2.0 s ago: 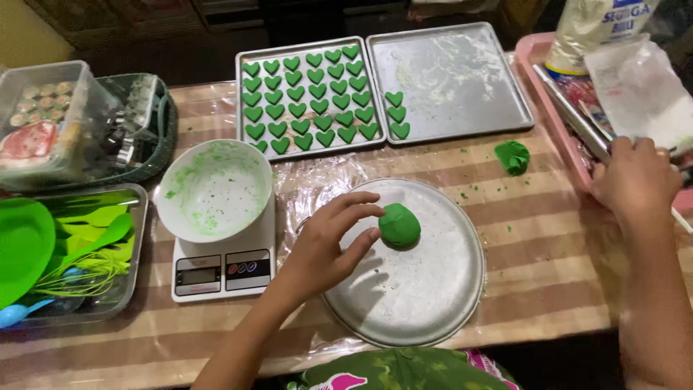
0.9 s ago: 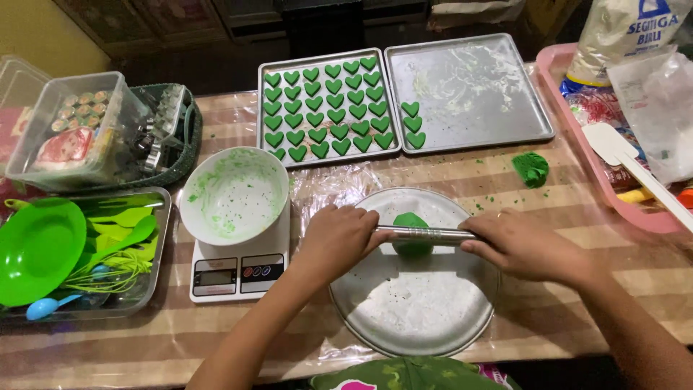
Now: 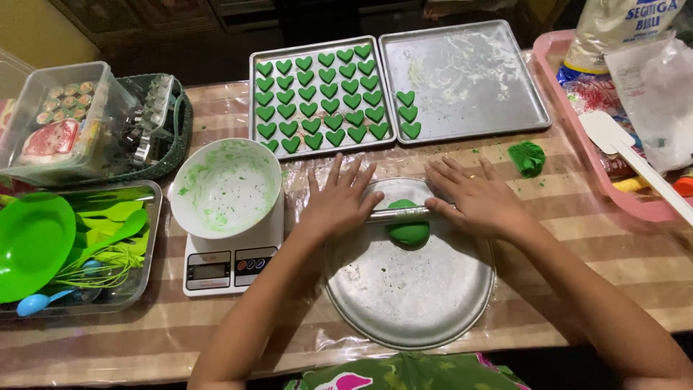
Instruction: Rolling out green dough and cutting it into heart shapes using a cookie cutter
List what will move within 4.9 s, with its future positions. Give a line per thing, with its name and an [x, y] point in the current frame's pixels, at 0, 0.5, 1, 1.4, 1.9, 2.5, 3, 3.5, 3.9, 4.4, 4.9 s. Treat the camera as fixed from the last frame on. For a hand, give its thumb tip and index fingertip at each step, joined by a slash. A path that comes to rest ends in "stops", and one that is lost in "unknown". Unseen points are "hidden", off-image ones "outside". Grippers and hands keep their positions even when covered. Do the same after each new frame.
steel rolling pin: [409, 213] [410, 214] [424, 231] [426, 242] [415, 208] [419, 228] [423, 259] [423, 200] [464, 195] [459, 203] [459, 200]
large piece of green dough: [407, 222] [406, 222] [407, 226] [409, 230] [408, 228] [406, 230] [409, 238] [412, 239] [411, 238] [410, 242] [411, 235]
left hand: [381, 193]/[374, 168] [371, 197]/[369, 170] [380, 228]/[375, 194] [389, 261]/[371, 215] [386, 178]/[371, 152] [377, 227]/[373, 196] [373, 285]/[374, 246] [375, 221]/[381, 201] [404, 213]/[413, 207] [397, 222]/[407, 213] [386, 222]/[379, 218]
right hand: [428, 202]/[424, 173] [427, 198]/[427, 163] [435, 238]/[439, 194] [437, 260]/[436, 214] [419, 191]/[421, 159] [425, 233]/[440, 184] [456, 272]/[450, 229] [479, 245]/[469, 216] [496, 225]/[491, 200] [490, 231]/[480, 207] [488, 230]/[484, 200]

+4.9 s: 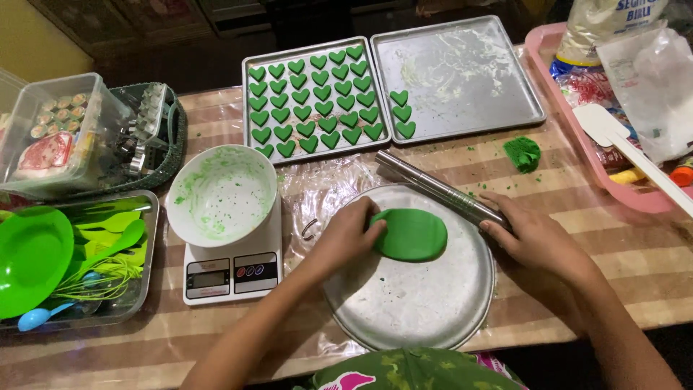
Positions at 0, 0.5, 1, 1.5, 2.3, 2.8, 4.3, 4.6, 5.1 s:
steel rolling pin: [456, 198] [412, 214] [413, 253] [416, 235] [410, 212] [415, 235] [413, 238] [416, 252] [409, 220]
left hand: [383, 223]/[375, 219] [371, 243]/[355, 249] [372, 236]/[369, 213] [384, 235]/[362, 199] [369, 181]/[363, 158] [374, 229]/[371, 195] [371, 229]/[366, 195] [374, 268]/[366, 226] [370, 191]/[351, 155]
right hand: [486, 227]/[480, 197] [456, 233]/[447, 214] [442, 259]/[436, 240] [433, 238]/[428, 200] [420, 191]/[419, 158] [428, 237]/[429, 190] [429, 238]/[440, 191] [435, 272]/[446, 209] [418, 203]/[426, 165]

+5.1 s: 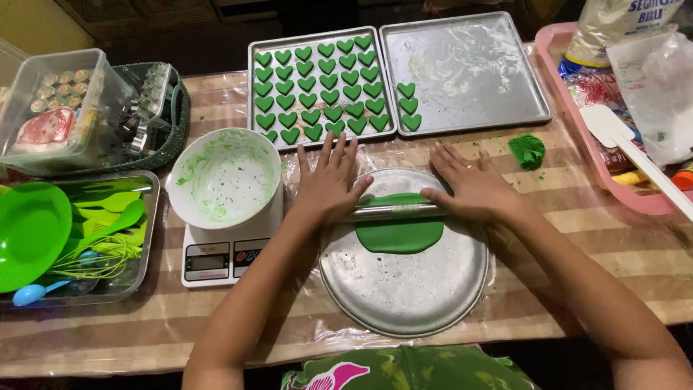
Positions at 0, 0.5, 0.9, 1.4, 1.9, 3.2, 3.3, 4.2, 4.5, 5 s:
steel rolling pin: [412, 210] [416, 206] [413, 185] [417, 209] [411, 210] [422, 240] [423, 242] [410, 204] [416, 225] [422, 248]
left hand: [375, 178]/[356, 142] [387, 210]/[376, 177] [378, 166]/[373, 143] [379, 210]/[374, 177] [375, 173]/[376, 145] [378, 237]/[373, 203] [380, 250]/[372, 213] [365, 154]/[359, 131] [370, 205]/[370, 171] [372, 252]/[367, 214]
right hand: [422, 193]/[431, 156] [417, 209]/[423, 167] [406, 171]/[415, 141] [417, 213]/[422, 171] [415, 180]/[417, 150] [426, 247]/[430, 201] [428, 253]/[431, 207] [413, 170]/[423, 136] [417, 218]/[428, 173] [427, 264]/[438, 206]

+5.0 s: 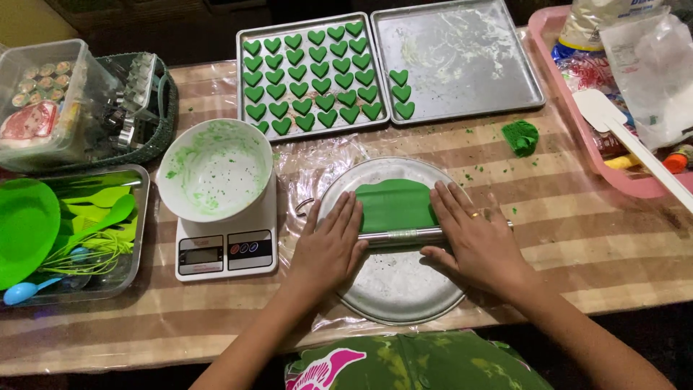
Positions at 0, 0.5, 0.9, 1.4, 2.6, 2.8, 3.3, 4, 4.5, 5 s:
steel rolling pin: [416, 236] [415, 237] [433, 225] [618, 107] [598, 113] stops
large piece of green dough: [394, 212] [393, 212] [396, 215] [396, 215] [396, 216] [395, 217] [393, 218] [420, 208] [402, 215] [403, 215]
left hand: [367, 242]/[361, 204] [370, 252]/[365, 235] [364, 233]/[371, 213] [352, 206]/[354, 191] [408, 194]/[407, 175] [409, 192]/[408, 174] [411, 193]/[409, 186] [403, 204]/[410, 191] [369, 198]/[369, 184] [374, 211]/[372, 195]
right hand: [422, 253]/[431, 195] [429, 245]/[429, 222] [466, 241]/[454, 216] [618, 143]/[638, 132] [448, 191]/[438, 186] [443, 189]/[432, 184] [430, 208]/[422, 188] [442, 205]/[430, 192] [398, 175]/[389, 170] [543, 129]/[533, 105]

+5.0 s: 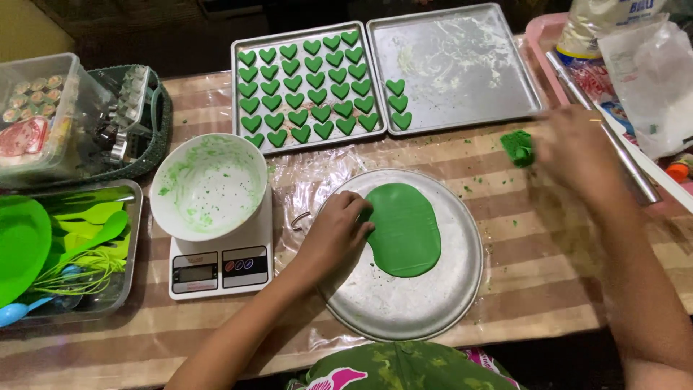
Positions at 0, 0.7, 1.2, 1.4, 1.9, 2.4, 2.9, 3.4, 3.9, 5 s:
steel rolling pin: [601, 126] [611, 111] [432, 269] [440, 261] [433, 245] [425, 221] [425, 216] [420, 203] [425, 222] [412, 203]
left hand: [373, 226]/[371, 210] [357, 212]/[357, 195] [386, 278]/[366, 271] [384, 277]/[364, 270] [404, 265]/[393, 218] [384, 199]/[377, 166] [396, 218]/[383, 179] [384, 178]/[376, 148] [392, 221]/[388, 182] [358, 173]/[345, 148]
right hand: [544, 141]/[533, 116] [614, 127]/[624, 119] [445, 280]/[437, 260] [439, 277]/[432, 251] [432, 242]/[415, 216] [415, 194]/[399, 166] [417, 188]/[416, 148] [394, 165]/[403, 128] [410, 195]/[418, 157] [388, 154]/[397, 119]

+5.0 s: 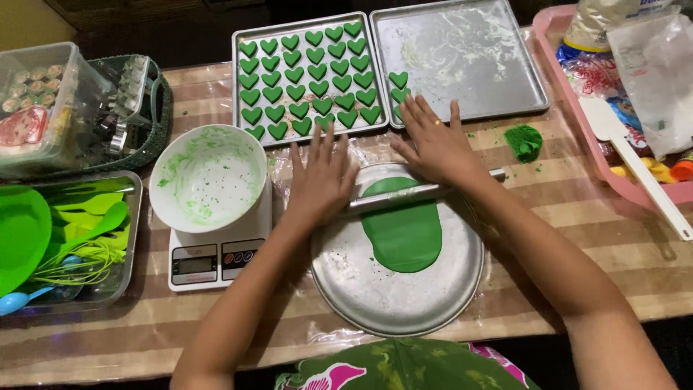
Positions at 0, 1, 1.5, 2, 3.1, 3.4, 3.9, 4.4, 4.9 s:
steel rolling pin: [413, 194] [410, 190] [415, 209] [425, 246] [414, 196] [411, 188] [411, 211] [404, 176] [407, 206]
left hand: [359, 164]/[346, 138] [351, 153]/[338, 122] [371, 207]/[368, 175] [372, 281]/[373, 240] [384, 192]/[366, 156] [375, 171]/[366, 139] [391, 225]/[365, 182] [361, 129]/[349, 101] [368, 198]/[368, 165]
right hand: [390, 145]/[400, 110] [379, 152]/[389, 100] [399, 173]/[411, 125] [422, 252]/[430, 192] [412, 181]/[417, 143] [405, 161]/[412, 124] [416, 210]/[423, 164] [395, 137]/[408, 102] [403, 204]/[417, 153]

